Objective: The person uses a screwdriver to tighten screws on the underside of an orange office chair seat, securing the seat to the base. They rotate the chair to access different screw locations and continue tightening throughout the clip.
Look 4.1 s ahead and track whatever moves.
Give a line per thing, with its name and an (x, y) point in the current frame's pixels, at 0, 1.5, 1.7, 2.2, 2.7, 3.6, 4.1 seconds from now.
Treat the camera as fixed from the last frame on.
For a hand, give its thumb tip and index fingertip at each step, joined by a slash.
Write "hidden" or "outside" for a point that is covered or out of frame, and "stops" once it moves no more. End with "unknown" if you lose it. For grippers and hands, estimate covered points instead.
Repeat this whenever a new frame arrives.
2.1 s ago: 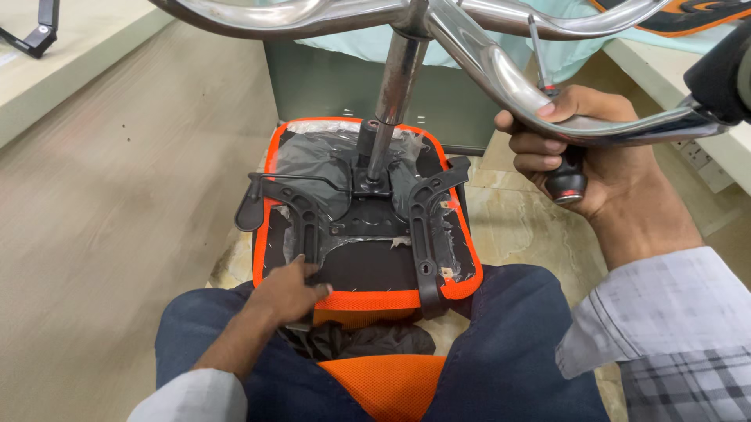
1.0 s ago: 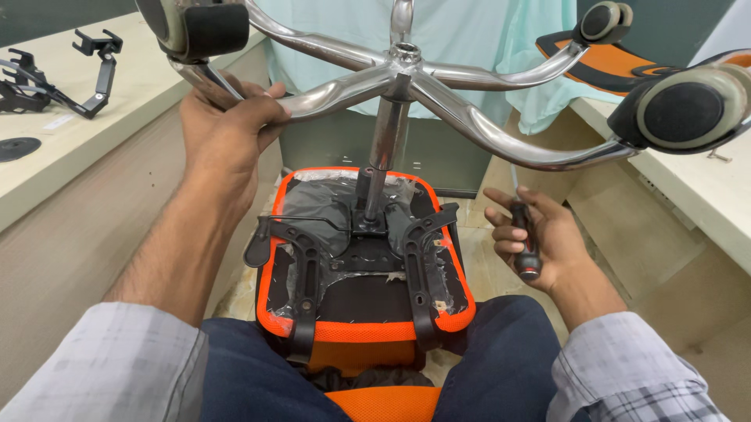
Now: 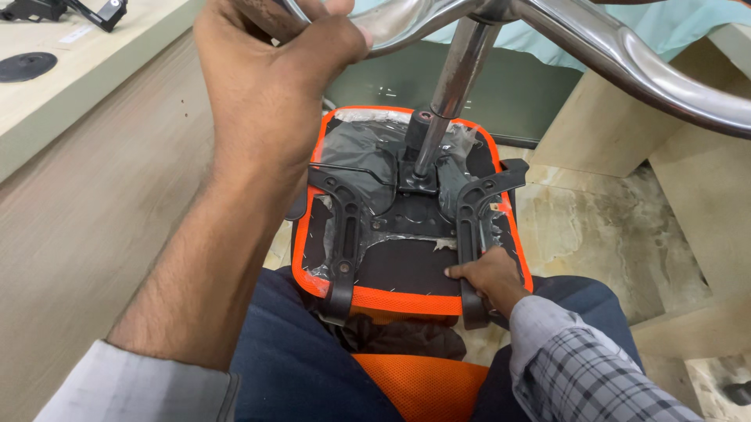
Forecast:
orange and black office chair with chrome base: (415, 190) (411, 197) (410, 197) (409, 199) stops
black and red screwdriver: (486, 260) (485, 265) (485, 265) (486, 265) (490, 277) (492, 271) (495, 272)
left hand: (352, 36)/(326, 42) (358, 276)/(337, 229) (352, 269)/(323, 225) (355, 269)/(322, 234) (348, 282)/(332, 241) (349, 281)/(336, 265) (351, 278)/(330, 254)
right hand: (446, 271)/(474, 276) (454, 291)/(479, 276) (456, 290)/(479, 277) (457, 289)/(479, 278) stops

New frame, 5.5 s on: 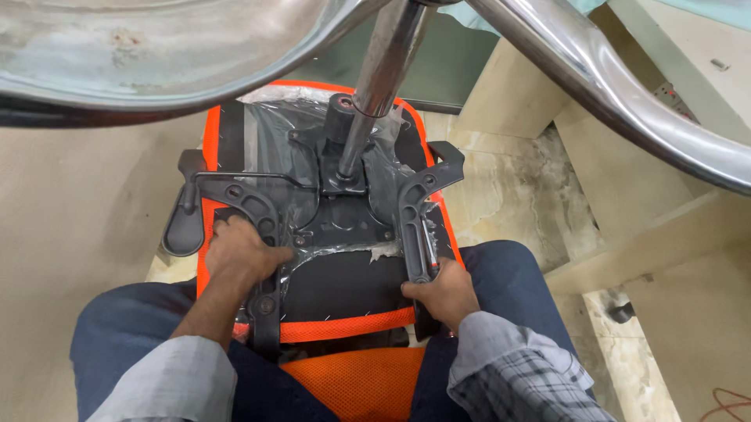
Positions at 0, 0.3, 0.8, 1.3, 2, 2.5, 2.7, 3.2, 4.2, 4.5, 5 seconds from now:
left hand: (291, 258)/(237, 228) (292, 260)/(234, 233) (289, 263)/(221, 213) (296, 276)/(245, 225) (276, 271)/(230, 229) (274, 221)/(242, 201) (255, 199)/(245, 198) (266, 197)/(259, 194) (263, 214)/(264, 208) (259, 209)/(259, 204) (256, 204)/(261, 200)

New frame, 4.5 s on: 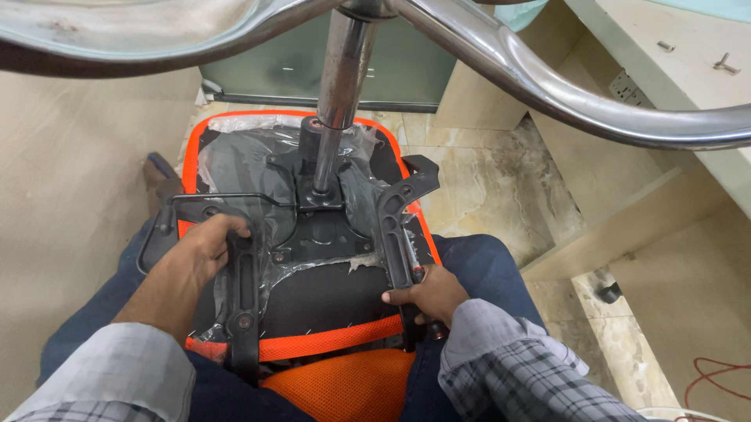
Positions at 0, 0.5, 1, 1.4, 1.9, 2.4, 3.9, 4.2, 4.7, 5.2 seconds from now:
orange and black office chair with chrome base: (320, 206) (325, 206) (328, 204) (328, 207) (328, 209) (322, 215) (323, 221) (322, 212) (329, 212) (325, 218)
black and red screwdriver: (419, 275) (422, 277) (421, 279) (420, 281) (423, 280) (390, 278) (248, 255) (207, 260) (193, 269) (181, 259)
left hand: (245, 231)/(246, 226) (242, 226)/(247, 222) (237, 221)/(235, 222) (236, 227)/(236, 220) (278, 257)/(248, 234) (351, 281)/(363, 280) (266, 280)/(267, 262) (245, 283)/(247, 259) (234, 293)/(216, 264) (218, 274)/(204, 260)
right hand: (385, 298)/(410, 286) (387, 299)/(405, 292) (390, 301)/(413, 291) (394, 302)/(416, 294) (399, 297)/(421, 297) (376, 267)/(373, 266) (282, 278)/(286, 242) (385, 273)/(414, 249) (403, 282)/(423, 272) (400, 293)/(413, 287)

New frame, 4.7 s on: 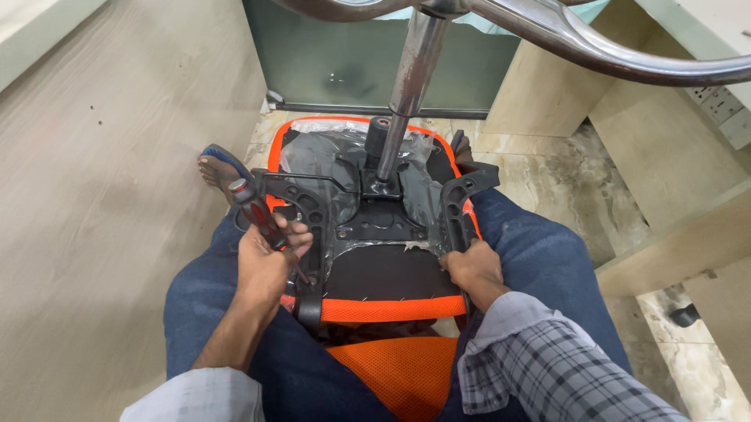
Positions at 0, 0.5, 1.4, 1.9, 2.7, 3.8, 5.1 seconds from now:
black and red screwdriver: (269, 227) (259, 219) (249, 224) (259, 225) (247, 227) (252, 228) (255, 223)
left hand: (299, 253)/(288, 225) (287, 235)/(277, 221) (273, 230)/(259, 213) (285, 235)/(271, 219) (275, 233)/(259, 218) (280, 238)/(266, 222) (282, 236)/(273, 218)
right hand: (446, 262)/(464, 256) (443, 268)/(455, 267) stops

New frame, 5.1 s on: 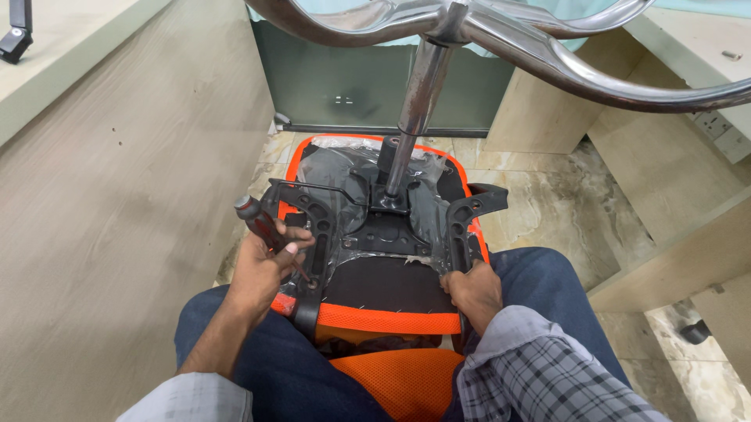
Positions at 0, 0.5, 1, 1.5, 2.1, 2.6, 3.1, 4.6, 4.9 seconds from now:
black and red screwdriver: (270, 234) (284, 235) (284, 233) (280, 234) (278, 229) (275, 230) (319, 224) (294, 227) (295, 221)
left hand: (295, 248)/(287, 230) (308, 250)/(302, 235) (310, 243)/(303, 231) (266, 192)/(281, 199) (264, 192)/(281, 213) (271, 195)/(284, 218) (330, 200)/(335, 221) (313, 182)/(309, 214) (319, 190)/(313, 216)

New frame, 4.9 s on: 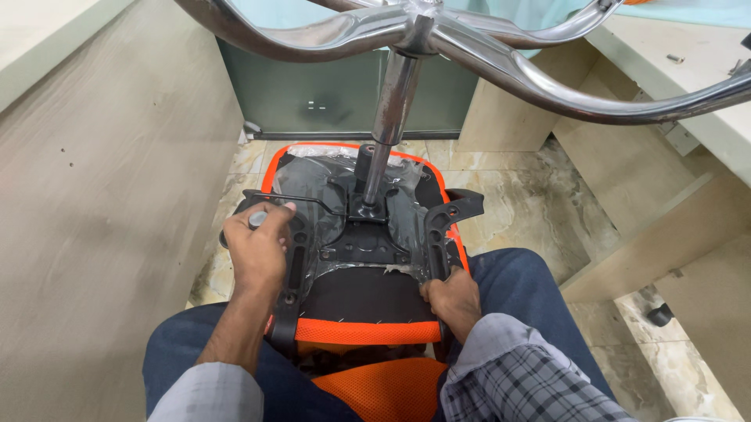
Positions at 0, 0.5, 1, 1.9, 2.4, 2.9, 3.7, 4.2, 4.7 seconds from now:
black and red screwdriver: (265, 238) (260, 247) (265, 257) (279, 243) (266, 248) (265, 246) (272, 251) (270, 243) (235, 251)
left hand: (290, 205)/(285, 232) (285, 219)/(272, 244) (295, 235)/(286, 243) (306, 217)/(298, 244) (279, 217)/(270, 247) (283, 207)/(273, 239) (274, 212)/(303, 186) (284, 206)/(299, 218) (231, 207)/(246, 203)

